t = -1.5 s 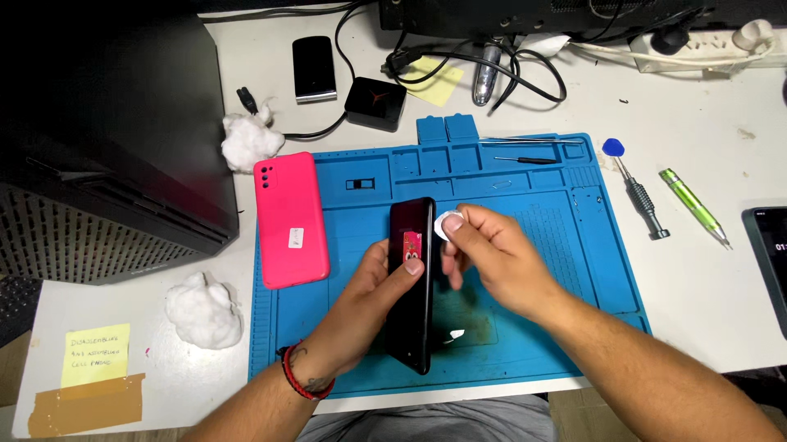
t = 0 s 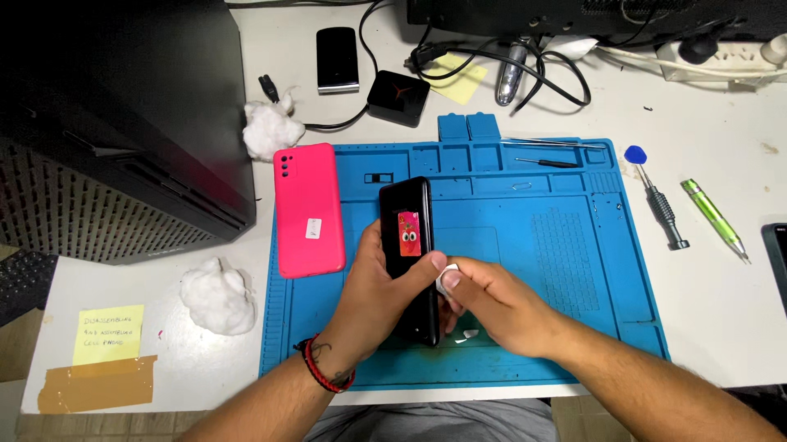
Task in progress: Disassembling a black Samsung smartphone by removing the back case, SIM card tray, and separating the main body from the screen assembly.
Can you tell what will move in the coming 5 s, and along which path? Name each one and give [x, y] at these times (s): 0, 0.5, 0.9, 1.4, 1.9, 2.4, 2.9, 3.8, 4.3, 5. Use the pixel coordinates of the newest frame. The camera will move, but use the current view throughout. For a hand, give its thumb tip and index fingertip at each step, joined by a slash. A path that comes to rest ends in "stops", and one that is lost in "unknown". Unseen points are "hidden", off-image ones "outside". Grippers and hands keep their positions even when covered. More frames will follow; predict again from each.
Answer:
black smartphone body: [414, 262] [409, 253] [417, 253] [423, 263] [420, 256] [427, 259] [444, 271] [443, 269] [429, 290] [431, 276]
black phone back cover with cartoon sticker: [407, 260] [403, 252] [408, 252] [415, 262] [411, 255] [428, 256] [445, 268] [443, 268] [455, 242] [504, 141]
small round metal pry tool: [448, 279] [444, 290] [446, 273] [455, 267] [452, 268] [511, 214] [514, 196] [520, 161] [520, 161] hidden
left hand: [441, 260]/[409, 226] [428, 249]/[399, 219] [443, 257]/[419, 224] [453, 265]/[421, 227] [448, 263]/[405, 220] [440, 298]/[406, 216] [445, 308]/[425, 222] [439, 313]/[432, 225] [384, 281]/[401, 230] [411, 328]/[395, 255]
right hand: [445, 271]/[450, 310] [440, 283]/[449, 324] [439, 265]/[442, 309] [449, 262]/[455, 307] [453, 260]/[454, 301] [511, 220]/[505, 215] [564, 149]/[566, 148] [509, 224]/[505, 177] [497, 272]/[474, 211] [537, 176]/[537, 171]

